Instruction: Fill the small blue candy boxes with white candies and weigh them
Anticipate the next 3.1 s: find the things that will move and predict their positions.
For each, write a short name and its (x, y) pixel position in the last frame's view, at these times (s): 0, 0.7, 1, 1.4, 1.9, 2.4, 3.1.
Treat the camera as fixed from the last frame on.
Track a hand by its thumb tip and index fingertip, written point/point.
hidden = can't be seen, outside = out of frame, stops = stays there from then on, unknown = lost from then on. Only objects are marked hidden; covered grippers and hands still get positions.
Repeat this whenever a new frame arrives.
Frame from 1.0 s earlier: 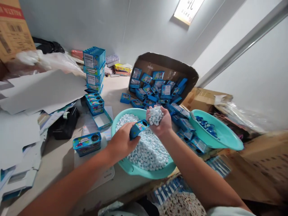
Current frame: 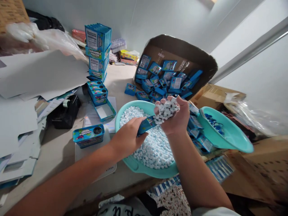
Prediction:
handful of white candies: (166, 111) (154, 114) hidden hidden hidden hidden hidden
left hand: (147, 132)/(148, 121) (146, 128)/(146, 119) (144, 127)/(144, 119) (144, 125)/(145, 114) (146, 127)/(147, 115) (145, 128)/(145, 113) (145, 131)/(150, 117)
right hand: (177, 95)/(170, 99) (162, 97)/(154, 106) unknown

